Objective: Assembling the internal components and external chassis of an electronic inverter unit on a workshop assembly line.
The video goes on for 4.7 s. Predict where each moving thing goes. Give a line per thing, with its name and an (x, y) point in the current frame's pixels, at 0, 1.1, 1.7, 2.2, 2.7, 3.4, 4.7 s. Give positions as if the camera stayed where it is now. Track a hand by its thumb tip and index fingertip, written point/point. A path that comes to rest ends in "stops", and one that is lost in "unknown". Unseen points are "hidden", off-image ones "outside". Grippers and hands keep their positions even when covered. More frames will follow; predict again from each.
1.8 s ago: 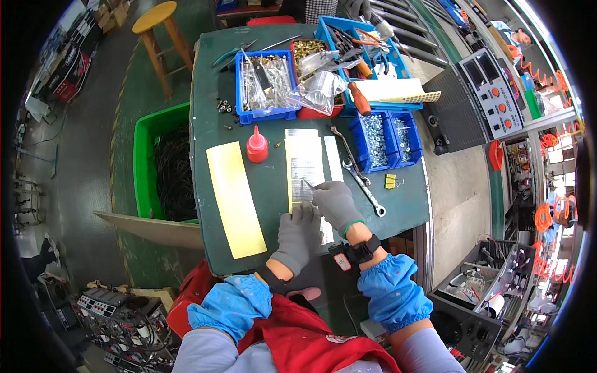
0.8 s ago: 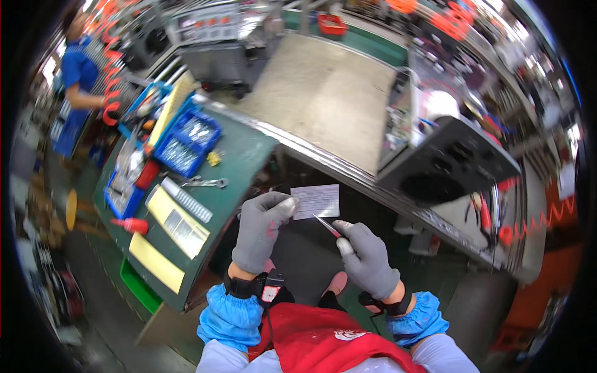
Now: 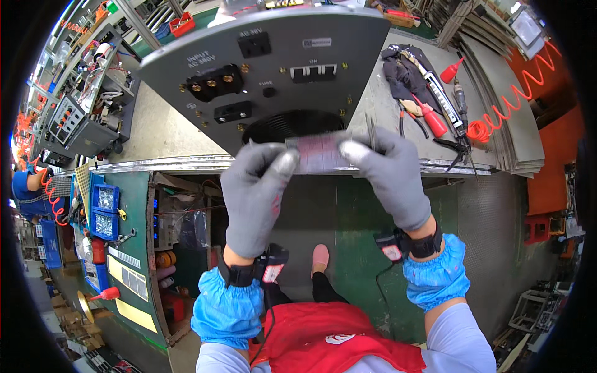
silver printed label: (319, 154) (315, 97) stops
metal tweezers: (371, 133) (370, 90) (387, 103) (292, 208) (232, 271) hidden (136, 285)
red plastic stool: hidden hidden hidden hidden (254, 351) (271, 362) (281, 349)
large gray-brown board: (185, 354) (185, 354) (185, 354) (185, 354) (185, 354) (185, 354) (208, 372)
left hand: (290, 158)/(288, 156) (296, 102)/(288, 102) (279, 126)/(276, 118) (334, 145)/(338, 123) (247, 330)/(249, 330) (232, 349)/(228, 346) (262, 357)/(263, 352)
right hand: (346, 146)/(347, 149) (342, 102)/(345, 92) (402, 97)/(393, 90) (365, 150)/(357, 152) (242, 275)/(237, 270) (144, 336)/(133, 333) (216, 353)/(215, 346)

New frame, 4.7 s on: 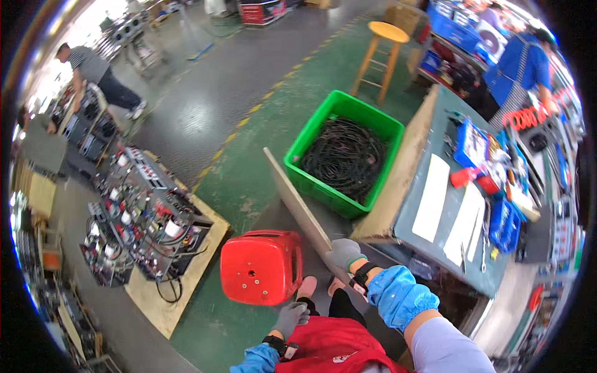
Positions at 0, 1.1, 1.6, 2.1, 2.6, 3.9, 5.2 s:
left hand: (303, 306)/(307, 307) outside outside unknown

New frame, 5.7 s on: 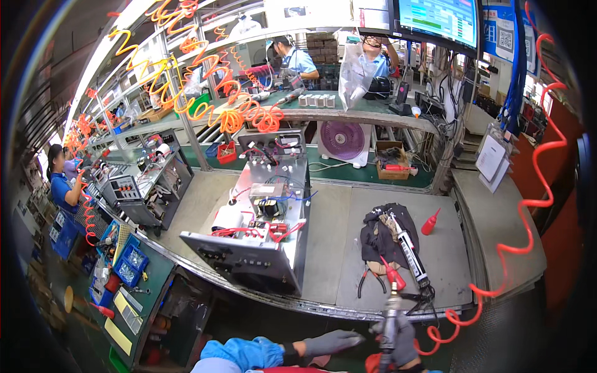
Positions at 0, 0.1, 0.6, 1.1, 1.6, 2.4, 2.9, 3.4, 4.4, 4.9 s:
pneumatic screwdriver with coiled hose: (390, 328) (368, 332) (305, 358) (218, 349) (217, 336) (220, 334) (220, 334) (218, 353) (219, 330) (220, 331)
left hand: (358, 340)/(360, 340) (358, 339)/(364, 347) (288, 362)/(285, 371) (212, 332)/(223, 335) (207, 317)/(223, 316) (206, 309)/(222, 301) (207, 313)/(224, 307) (208, 265)/(221, 264) (210, 312)/(221, 319) (208, 309)/(217, 321)
right hand: (401, 313)/(386, 315) (381, 320)/(362, 324) (314, 354)/(296, 349) (208, 340)/(217, 335) (202, 328)/(216, 318) (226, 320)/(206, 318) (217, 321)/(207, 322) (201, 351)/(214, 337) (205, 322)/(220, 309) (227, 318)/(206, 320)

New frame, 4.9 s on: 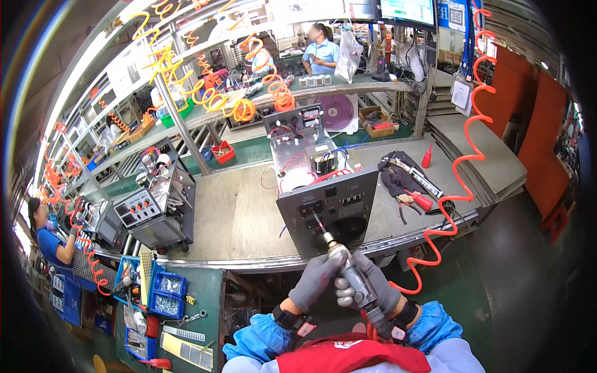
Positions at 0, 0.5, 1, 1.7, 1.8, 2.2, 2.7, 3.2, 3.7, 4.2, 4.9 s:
pneumatic screwdriver with coiled hose: (352, 275) (345, 285) (347, 292) (340, 302) (340, 302) (340, 287) (337, 284) (349, 280) (341, 281) (339, 284) (332, 301)
left hand: (341, 253)/(346, 266) (335, 262)/(341, 271) (295, 231)/(310, 242) (289, 228)/(296, 238) (284, 229)/(292, 239) (301, 242)/(316, 253) (325, 261)/(333, 277) (334, 262)/(343, 266) (332, 263)/(339, 270) (328, 261)/(336, 270) (306, 287)/(319, 293)
right hand: (358, 253)/(338, 269) (345, 263)/(329, 270) (345, 285)/(336, 269) (333, 299)/(327, 282) (332, 300)/(327, 283) (331, 283)/(333, 259) (327, 276)/(331, 254) (357, 252)/(336, 269) (350, 259)/(327, 274) (342, 264)/(324, 272) (328, 292)/(319, 276)

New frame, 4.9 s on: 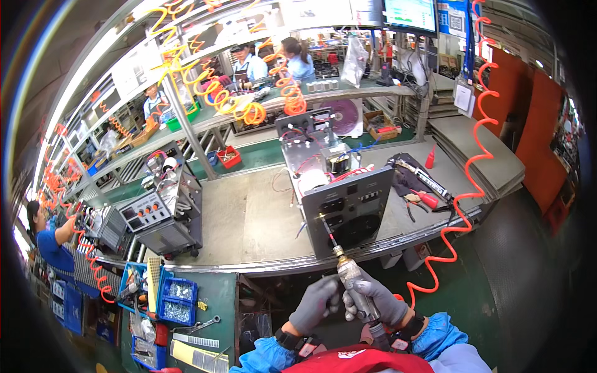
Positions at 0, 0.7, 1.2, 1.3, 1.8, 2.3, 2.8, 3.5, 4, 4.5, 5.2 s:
pneumatic screwdriver with coiled hose: (359, 294) (293, 332) outside outside outside outside outside outside outside (421, 334) (409, 273)
black power cable: hidden hidden hidden hidden hidden outside outside outside outside (369, 326) (355, 258)
small brass screw: (321, 216) (223, 291) (201, 362) outside outside (186, 371) outside outside (286, 337) (378, 257) (378, 200)
left hand: (332, 283)/(343, 288) (315, 348)/(308, 343) outside outside outside outside outside unknown
right hand: (356, 284)/(344, 271) (290, 331)/(278, 327) outside outside outside outside outside outside (361, 368)/(339, 371) (433, 331)/(398, 323) (413, 272)/(395, 262)

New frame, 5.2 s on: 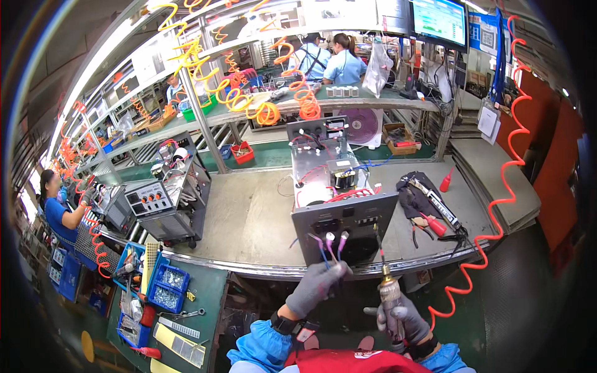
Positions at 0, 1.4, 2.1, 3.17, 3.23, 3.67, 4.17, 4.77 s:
pneumatic screwdriver with coiled hose: (393, 310) (375, 306) (373, 292) (350, 297) (350, 297) (358, 312) (346, 325) (350, 323)
black power cable: (338, 284) (322, 273) (332, 256) (320, 251) (321, 250) (315, 261) (322, 266) (322, 266)
small brass screw: (375, 227) (326, 240) (334, 226) hidden hidden hidden hidden hidden
left hand: (339, 263)/(348, 275) (313, 250)/(321, 270) (328, 240)/(343, 252) (336, 237)/(344, 246) (337, 237)/(344, 246) (315, 247)/(320, 262) (305, 272)/(306, 264) (292, 265)/(302, 260)
right hand: (395, 311)/(381, 294) (370, 314)/(360, 293) (367, 293)/(360, 283) (350, 286)/(342, 291) (351, 285)/(342, 291) (350, 313)/(346, 305) (338, 330)/(334, 318) (342, 328)/(340, 318)

